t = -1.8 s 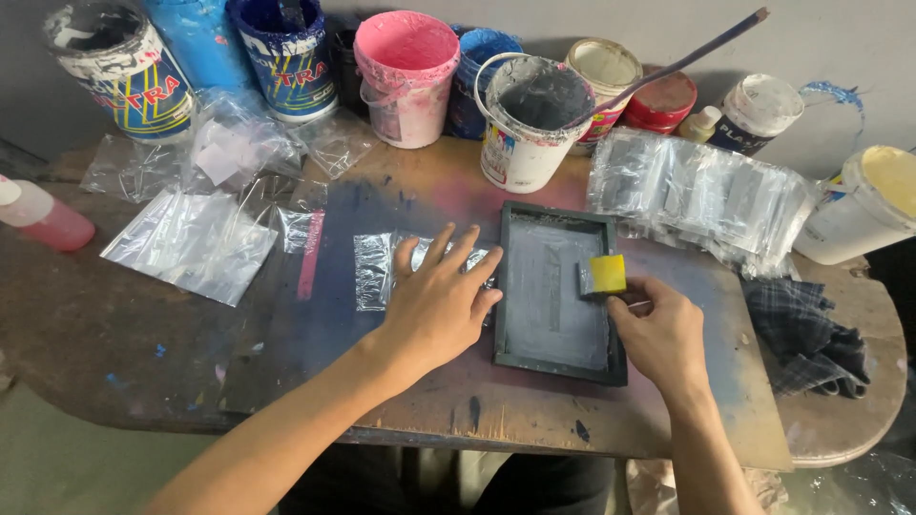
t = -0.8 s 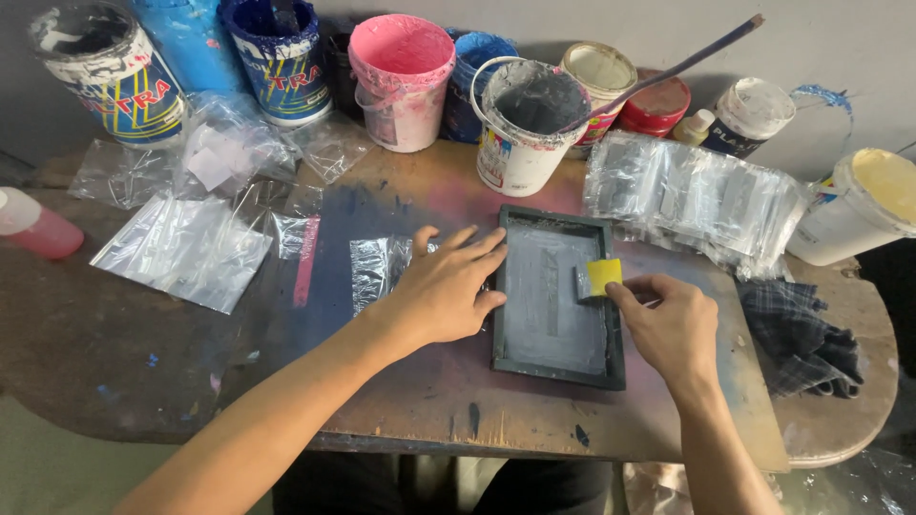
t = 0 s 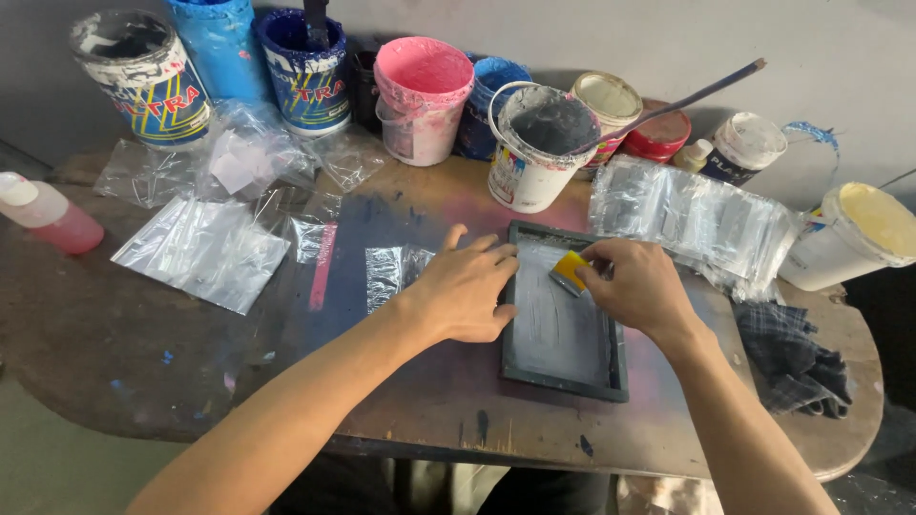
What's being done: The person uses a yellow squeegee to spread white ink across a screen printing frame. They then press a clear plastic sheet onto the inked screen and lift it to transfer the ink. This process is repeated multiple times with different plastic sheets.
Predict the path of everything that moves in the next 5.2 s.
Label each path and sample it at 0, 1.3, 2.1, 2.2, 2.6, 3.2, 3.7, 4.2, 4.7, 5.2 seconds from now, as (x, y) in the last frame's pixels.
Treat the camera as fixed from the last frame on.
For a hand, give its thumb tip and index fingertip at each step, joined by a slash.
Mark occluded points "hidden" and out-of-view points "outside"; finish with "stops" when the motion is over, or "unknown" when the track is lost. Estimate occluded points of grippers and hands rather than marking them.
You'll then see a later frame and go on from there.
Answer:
yellow squeegee: (570, 272) (572, 288) (558, 350) (570, 317) (561, 288) (576, 298) (550, 313) (573, 280) (557, 325) (561, 264)
right hand: (579, 266)/(584, 258) (590, 290)/(582, 282) (578, 343)/(566, 357) (587, 312)/(582, 313) (575, 286)/(566, 291) (592, 298)/(582, 290) (582, 316)/(558, 316) (588, 275)/(582, 281) (576, 323)/(561, 329) (572, 260)/(568, 261)

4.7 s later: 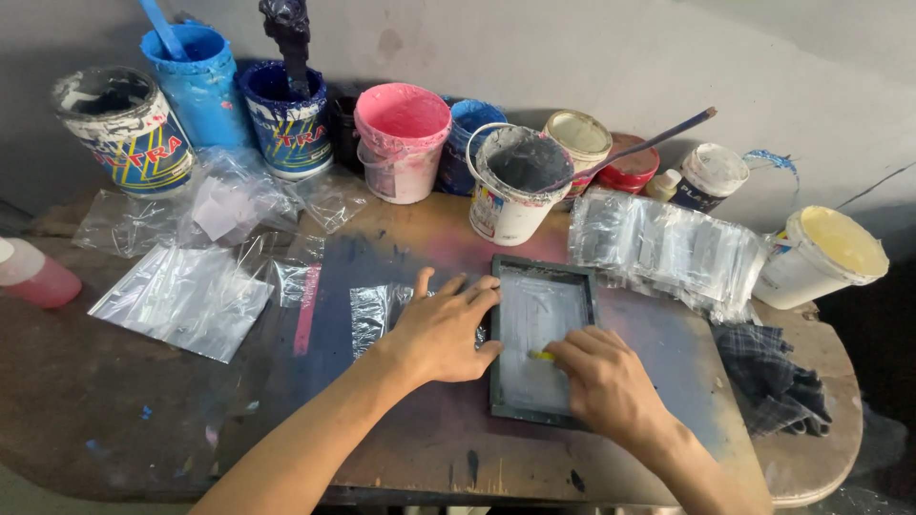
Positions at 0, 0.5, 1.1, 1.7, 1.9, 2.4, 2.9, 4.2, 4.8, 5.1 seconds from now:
yellow squeegee: (542, 356) (544, 294) (529, 384) (544, 290) (543, 340) (553, 301) (533, 339) (539, 389) (538, 327) (543, 383)
right hand: (561, 353)/(547, 359) (554, 290)/(550, 291) (569, 380)/(536, 385) (569, 291)/(550, 285) (573, 341)/(550, 337) (567, 296)/(558, 300) (552, 328)/(538, 346) (563, 387)/(548, 384) (558, 326)/(546, 323) (567, 382)/(553, 383)

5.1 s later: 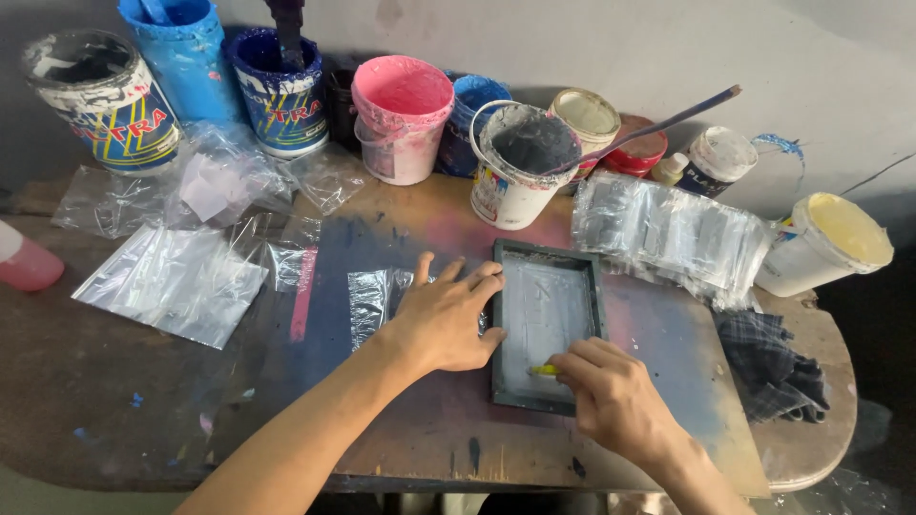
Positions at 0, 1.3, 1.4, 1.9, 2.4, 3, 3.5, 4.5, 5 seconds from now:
yellow squeegee: (545, 370) (595, 329) (595, 330) (595, 330) (602, 328) (605, 327) (609, 326) (640, 320) (551, 303)
dark screen printing frame: (551, 326) (551, 326) (551, 326) (553, 329) (554, 324) (556, 322) (560, 320) (586, 315) (499, 304)
left hand: (502, 332)/(498, 279) (502, 332)/(499, 278) (502, 331)/(500, 279) (469, 327)/(503, 275) (468, 331)/(493, 249) (462, 334)/(491, 258) (457, 336)/(487, 261) (467, 301)/(469, 298) (440, 288)/(426, 274)
right hand: (569, 370)/(555, 371) (608, 355)/(606, 338) (603, 356)/(598, 342) (605, 358)/(602, 341) (608, 360)/(616, 337) (612, 363)/(621, 338) (614, 363)/(625, 337) (643, 358)/(654, 339) (560, 340)/(571, 319)

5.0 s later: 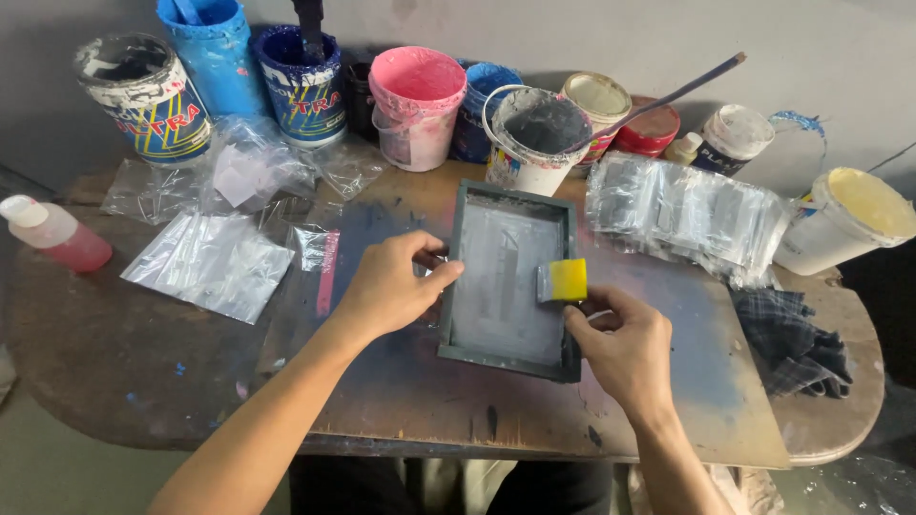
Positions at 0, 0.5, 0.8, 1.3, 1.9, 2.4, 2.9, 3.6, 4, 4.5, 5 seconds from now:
yellow squeegee: (564, 280) (545, 262) (548, 277) (554, 293) stops
dark screen printing frame: (512, 280) (494, 270) (499, 283) (507, 293) (505, 293) stops
left hand: (455, 264)/(441, 253) (443, 267)/(426, 256) (446, 272)/(426, 261) (459, 277)/(440, 269) (460, 281)/(446, 268) (463, 281)/(448, 269) (460, 283)/(446, 271) (458, 285)/(446, 271) (458, 286)/(444, 272) (369, 287)/(370, 270) (350, 303)/(357, 273)
right hand: (572, 312)/(583, 293) (609, 301)/(606, 285) (585, 333)/(590, 296) (589, 337)/(584, 293) stops

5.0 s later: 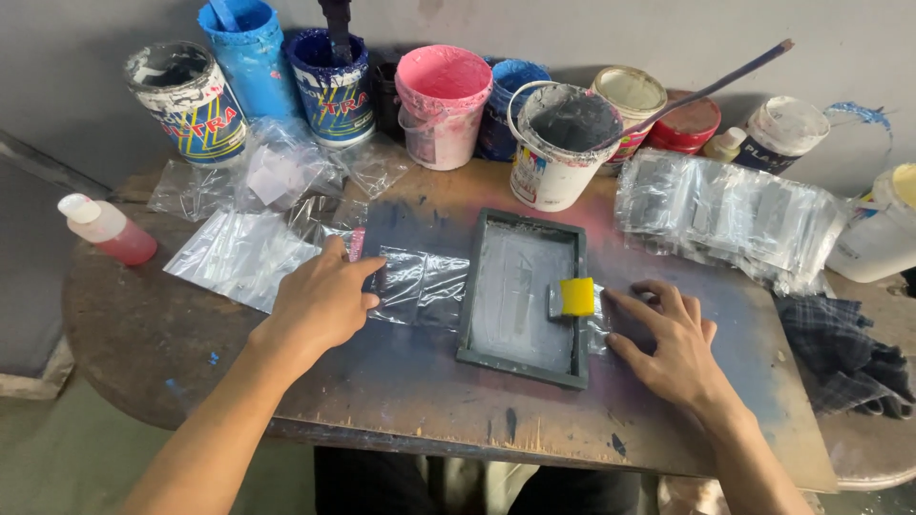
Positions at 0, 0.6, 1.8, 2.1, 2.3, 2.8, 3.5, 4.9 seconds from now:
yellow squeegee: (572, 298) (572, 298) (572, 298) (572, 298) (572, 298) (564, 290) (531, 255) (515, 265)
clear plastic sheet: (432, 288) (448, 293) (398, 260) stops
left hand: (369, 297)/(376, 267) (431, 301)/(435, 267) (468, 310)/(472, 262) (466, 309)/(471, 264) (466, 308)/(469, 263) (466, 307)/(467, 268) (464, 306)/(466, 263) (462, 310)/(471, 259)
right hand: (612, 344)/(611, 296) (613, 346)/(612, 295) (610, 343)/(608, 296) (610, 342)/(612, 293) (630, 326)/(636, 273) (570, 281)/(585, 289) (534, 255)/(533, 243) (529, 266)/(525, 265)

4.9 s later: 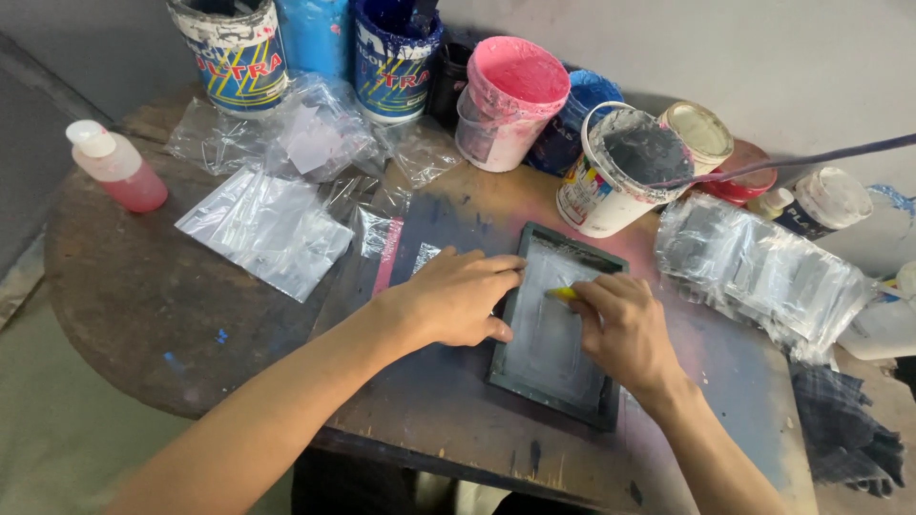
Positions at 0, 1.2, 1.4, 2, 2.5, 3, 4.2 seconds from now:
yellow squeegee: (561, 293) (551, 332) (548, 365) (559, 269) (544, 371) (569, 261) (560, 260)
right hand: (579, 298)/(576, 298) (575, 333)/(556, 334) (567, 365)/(554, 369) (572, 271)/(566, 268) (563, 375)/(556, 370) (593, 269)/(579, 262) (574, 262)/(568, 255)

